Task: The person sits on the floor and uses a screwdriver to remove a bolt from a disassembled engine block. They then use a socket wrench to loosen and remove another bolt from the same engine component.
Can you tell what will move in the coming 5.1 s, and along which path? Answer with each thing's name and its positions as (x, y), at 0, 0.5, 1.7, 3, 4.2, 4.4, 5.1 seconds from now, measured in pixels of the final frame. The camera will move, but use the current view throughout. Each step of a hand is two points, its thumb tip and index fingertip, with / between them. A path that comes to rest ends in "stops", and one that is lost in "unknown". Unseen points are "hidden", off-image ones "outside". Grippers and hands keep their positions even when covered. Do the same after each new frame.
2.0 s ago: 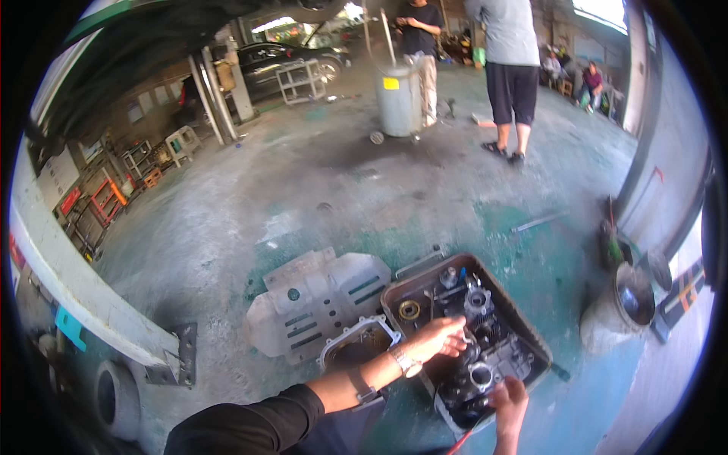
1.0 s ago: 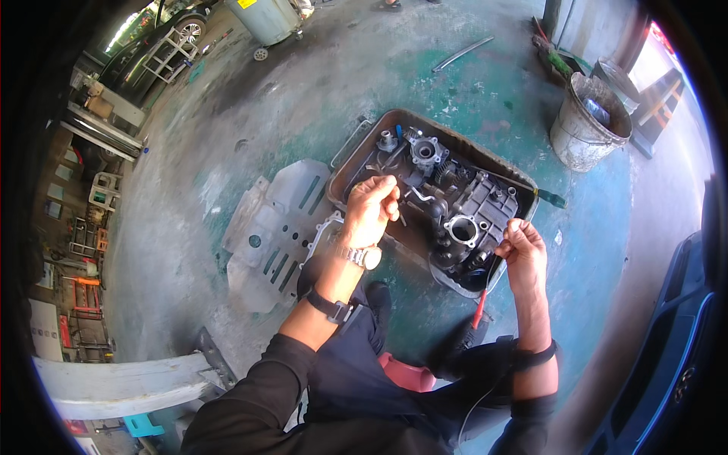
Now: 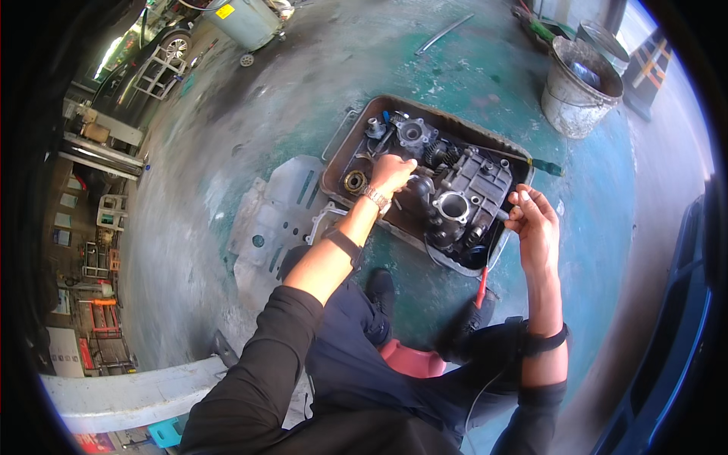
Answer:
bent metal shift lever with black rubber boot: (417, 175) (419, 180) (413, 179) (415, 194) (420, 190) (415, 189) (431, 203)
left hand: (414, 163)/(407, 178) (412, 165)/(403, 177) (403, 154)/(399, 176) (388, 190)/(409, 206) (407, 181)/(407, 185) (396, 178)/(402, 186) (420, 206)/(426, 225)
right hand: (524, 193)/(519, 188) (544, 203)/(538, 198) (538, 203)/(532, 196) (541, 199)/(535, 192) (537, 199)/(532, 192) (534, 198)/(529, 190) (525, 198)/(520, 191)

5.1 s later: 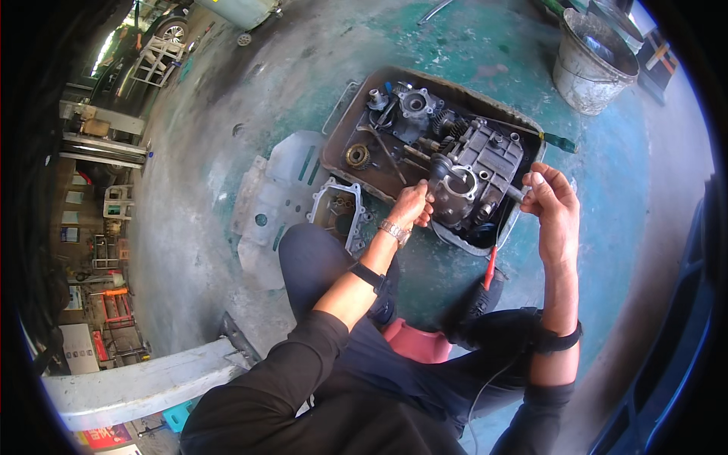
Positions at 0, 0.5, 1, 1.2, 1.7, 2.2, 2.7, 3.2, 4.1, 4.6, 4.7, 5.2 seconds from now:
bent metal shift lever with black rubber boot: (435, 177) (454, 174) (423, 155) (415, 151) (412, 150) (426, 154) (440, 181) (418, 163) (426, 171) (431, 156) (416, 151) (408, 149)
left hand: (424, 180)/(431, 201) (467, 177)/(467, 190) (414, 145)/(415, 144) (400, 141)/(402, 141) (399, 141)/(399, 133) (436, 160)/(429, 144) (460, 213)/(452, 207) (400, 158)/(408, 166) (430, 189)/(429, 190) (424, 142)/(427, 163) (402, 133)/(406, 156) (386, 135)/(394, 161)

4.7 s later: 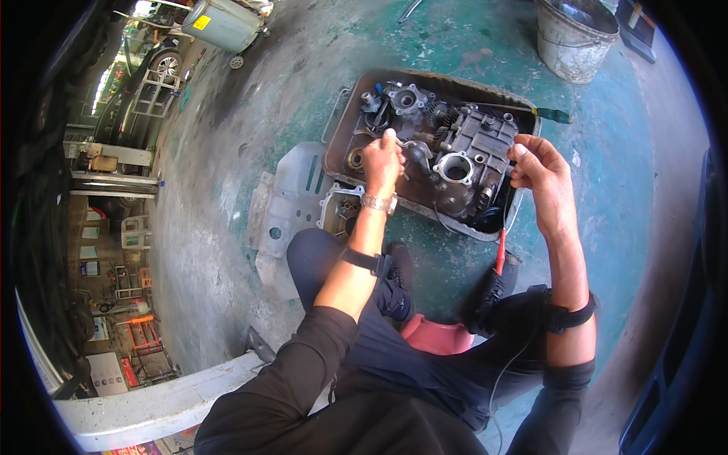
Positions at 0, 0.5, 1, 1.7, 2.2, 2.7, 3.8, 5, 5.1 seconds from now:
bent metal shift lever with black rubber boot: (407, 144) (400, 145) (444, 171) (407, 155) (438, 154) (398, 145) (417, 172) (402, 144) (405, 146)
left hand: (390, 130)/(398, 151) (376, 134)/(388, 158) (455, 186)/(455, 202) (387, 155)/(394, 166) (438, 161)/(445, 177) (375, 139)/(387, 152) (406, 168)/(412, 182) (395, 139)/(412, 144) (413, 141)/(423, 152)

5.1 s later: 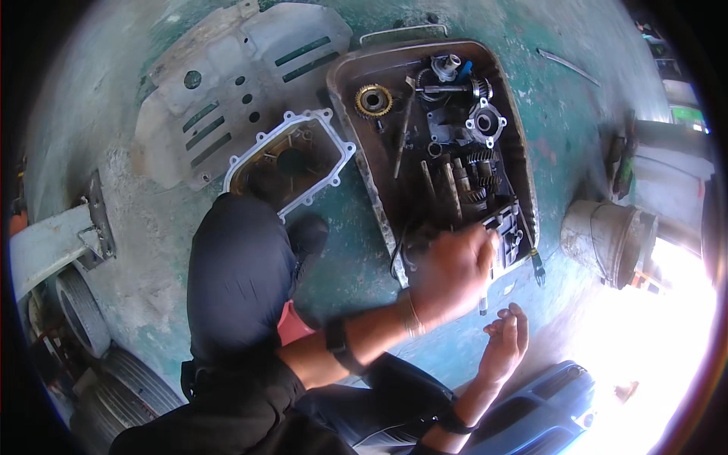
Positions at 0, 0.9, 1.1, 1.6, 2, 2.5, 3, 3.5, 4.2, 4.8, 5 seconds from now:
bent metal shift lever with black rubber boot: (479, 223) (461, 254) (460, 257) (492, 272) (482, 225) (478, 237) (473, 280) (490, 243) (470, 226) (465, 274) (453, 262)
left hand: (500, 246)/(490, 258) (446, 247)/(444, 246) (444, 259)/(438, 265) (514, 299)/(504, 302) (476, 200)/(473, 226) (465, 215)/(465, 239) (474, 312)/(467, 320) (474, 245)/(469, 266) (464, 201)/(453, 228) (467, 305)/(460, 315) (445, 289)/(436, 299)
right hand: (513, 316)/(512, 305) (515, 316)/(513, 305) (514, 317)/(513, 305) (517, 319)/(514, 308) (516, 323)/(513, 309) (530, 348)/(526, 332) (535, 358)/(529, 340) (540, 374)/(533, 359) (540, 383)/(541, 360) (539, 362)/(532, 344) (537, 354)/(534, 338)

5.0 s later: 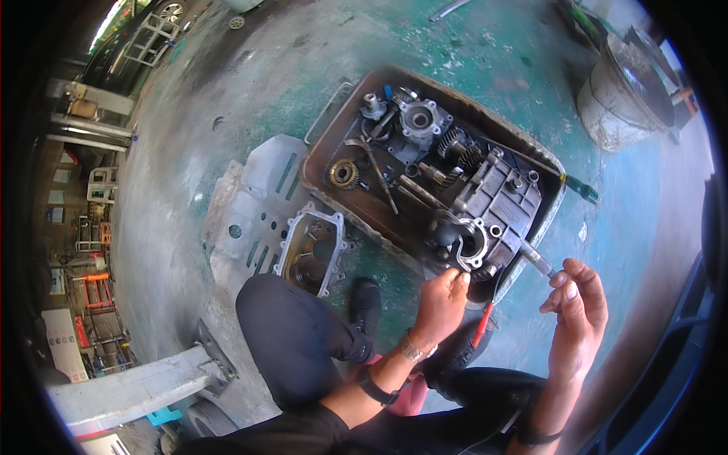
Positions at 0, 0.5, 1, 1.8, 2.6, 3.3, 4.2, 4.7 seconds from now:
bent metal shift lever with black rubber boot: (456, 248) (415, 208) (409, 201) (452, 236) (408, 194) (454, 233) (416, 205) (425, 219)
left hand: (464, 276)/(463, 290) (399, 217)/(397, 225) (391, 205)/(386, 211) (467, 264)/(453, 269) (380, 176)/(391, 197) (474, 255)/(467, 267) (389, 197)/(393, 207) (427, 239)/(423, 252)
right hand: (570, 281)/(568, 265) (558, 267)/(556, 251) (578, 272)/(575, 254) (564, 268)/(561, 250) (562, 267)/(559, 248) (558, 264)/(555, 246) (552, 261)/(550, 244) (547, 260)/(545, 243)

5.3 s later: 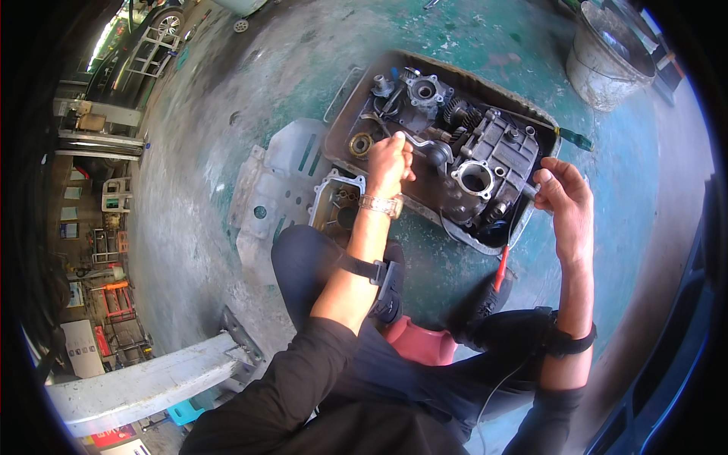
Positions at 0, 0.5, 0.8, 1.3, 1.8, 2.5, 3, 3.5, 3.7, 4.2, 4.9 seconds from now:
bent metal shift lever with black rubber boot: (423, 143) (431, 147) (466, 176) (425, 157) (422, 156) (463, 156) (430, 144) (468, 172) (454, 178) (427, 155) (464, 158)
left hand: (405, 130)/(414, 147) (411, 133)/(421, 152) (486, 193)/(481, 206) (412, 165)/(410, 172) (407, 159)/(407, 172) (457, 152)/(461, 174) (407, 135)/(414, 150) (488, 189)/(485, 201) (456, 191)/(452, 201) (399, 142)/(404, 154) (468, 159)/(466, 180)

